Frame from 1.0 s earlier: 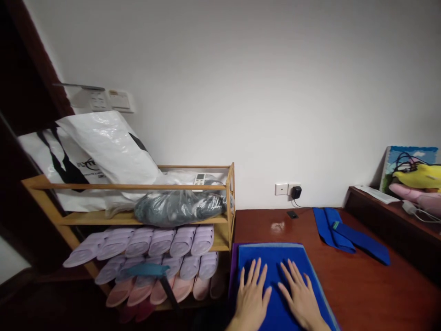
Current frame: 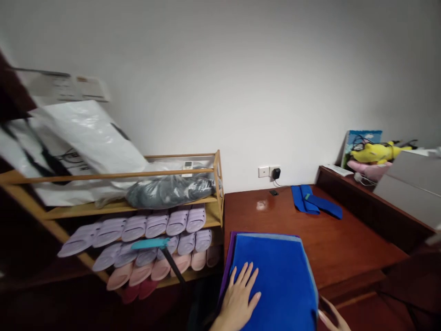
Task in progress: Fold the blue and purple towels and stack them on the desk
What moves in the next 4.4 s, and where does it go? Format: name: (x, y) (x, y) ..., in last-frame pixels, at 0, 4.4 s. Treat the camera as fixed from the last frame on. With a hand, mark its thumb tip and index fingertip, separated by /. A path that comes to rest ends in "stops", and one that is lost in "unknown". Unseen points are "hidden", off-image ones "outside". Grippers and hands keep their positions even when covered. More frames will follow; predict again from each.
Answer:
plain blue towel: (302, 200) (267, 251)
left hand: (258, 295)/(259, 270) (260, 283)/(262, 268)
right hand: (318, 305)/(311, 293) (268, 273)/(262, 257)

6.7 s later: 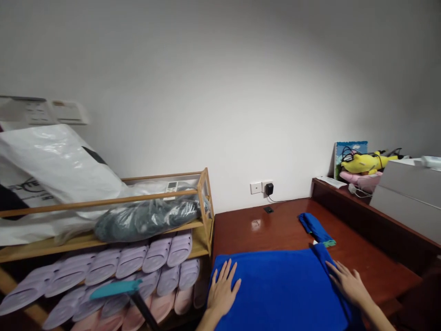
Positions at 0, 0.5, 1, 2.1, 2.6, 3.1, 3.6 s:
plain blue towel: (279, 290) (284, 294) (287, 290) (290, 288) (287, 285) (284, 273) (289, 278)
left hand: (239, 279)/(236, 262) (238, 282)/(234, 265) (235, 283)/(232, 266) (232, 291)/(232, 271) (229, 289)/(228, 271) (230, 275)/(229, 259) unknown
right hand: (331, 275)/(327, 262) (310, 273)/(312, 261) (340, 261)/(341, 251) (331, 272)/(330, 259) (330, 257)/(330, 247) (325, 250)/(327, 240) (327, 243)/(328, 238)

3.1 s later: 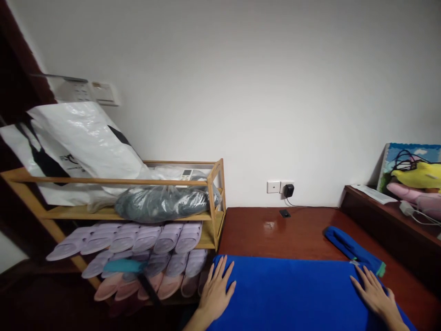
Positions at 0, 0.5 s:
right hand: (353, 279)/(357, 266) (357, 271)/(358, 264)

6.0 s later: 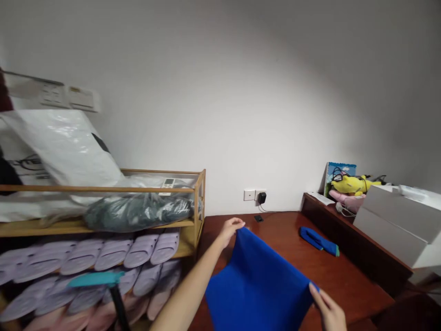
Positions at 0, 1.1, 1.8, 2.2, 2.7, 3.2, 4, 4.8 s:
plain blue towel: (260, 283) (239, 274) (252, 330) outside (237, 304) (235, 294) (234, 297) (239, 290)
left hand: (247, 222)/(244, 224) (171, 241)/(176, 232) (120, 317)/(108, 323) (167, 301)/(159, 303) (205, 253)/(199, 259) (209, 256)/(210, 252) (220, 281)/(220, 262) (221, 310)/(225, 284)

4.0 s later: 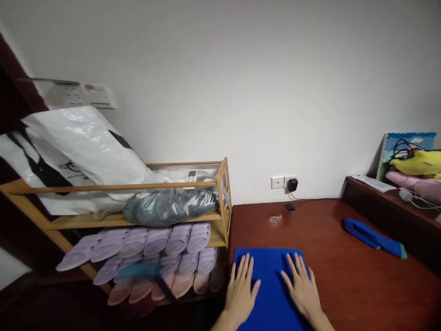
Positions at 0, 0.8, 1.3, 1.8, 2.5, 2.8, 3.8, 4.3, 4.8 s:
plain blue towel: (271, 287) (274, 279) stops
blue towel with green trim: (373, 237) (373, 237) (373, 237) (373, 237) (373, 237) (373, 237) (373, 237) (374, 244) (375, 251)
left hand: (256, 278)/(253, 256) (261, 310)/(262, 284) unknown
right hand: (283, 273)/(290, 254) (286, 309)/(285, 284) unknown

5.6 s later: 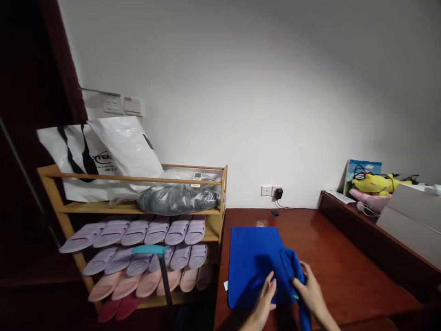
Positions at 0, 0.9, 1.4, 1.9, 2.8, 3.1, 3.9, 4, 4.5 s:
blue towel with green trim: (293, 276) (272, 288) (274, 282) (270, 272) (277, 268) (270, 274) (267, 265) (274, 269) (278, 276)
left hand: (271, 284)/(273, 273) (238, 281)/(241, 284) (249, 233)/(251, 238) (262, 286)/(260, 267) (282, 296)/(285, 292) (247, 297)/(256, 295) (242, 262)/(242, 252) (241, 258)/(241, 247) (268, 286)/(266, 267)
right hand: (295, 277)/(297, 264) (288, 275)/(287, 273) (284, 283)/(279, 284) (274, 287)/(275, 283) (295, 282)/(293, 280) (295, 283)/(293, 279) (294, 267)/(293, 268) (306, 263)/(306, 266) (304, 272)/(307, 279)

